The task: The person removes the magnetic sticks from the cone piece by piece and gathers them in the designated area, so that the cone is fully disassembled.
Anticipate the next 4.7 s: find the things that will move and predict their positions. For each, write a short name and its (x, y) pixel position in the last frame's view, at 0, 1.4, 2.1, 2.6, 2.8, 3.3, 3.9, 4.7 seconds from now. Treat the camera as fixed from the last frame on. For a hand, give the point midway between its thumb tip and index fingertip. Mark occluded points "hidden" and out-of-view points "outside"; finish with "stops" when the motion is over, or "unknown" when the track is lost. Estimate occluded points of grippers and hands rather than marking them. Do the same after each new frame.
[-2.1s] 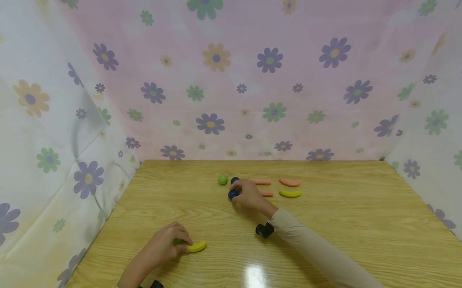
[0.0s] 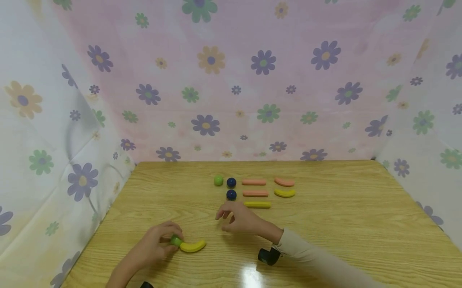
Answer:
green magnetic ball: (176, 241) (189, 244) (198, 240) (200, 232) (198, 226) (206, 211) (210, 198) (216, 192)
yellow curved magnetic stick: (193, 248) (206, 247) (216, 243) (227, 237) (233, 232) (251, 224) (274, 215) (291, 210)
left hand: (184, 247) (199, 249) (207, 245) (210, 236) (208, 229) (213, 213) (217, 198) (223, 192)
right hand: (223, 225) (216, 247) (226, 242) (237, 236) (244, 232) (262, 223) (286, 215) (301, 210)

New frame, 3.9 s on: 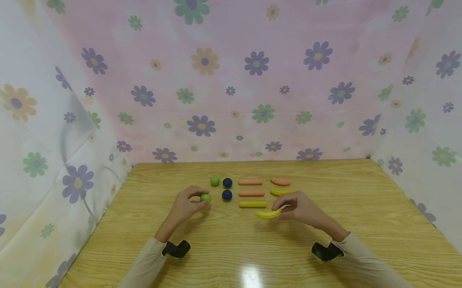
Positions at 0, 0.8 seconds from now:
green magnetic ball: (206, 198) (212, 192)
yellow curved magnetic stick: (269, 214) (286, 209)
right hand: (280, 214) (296, 209)

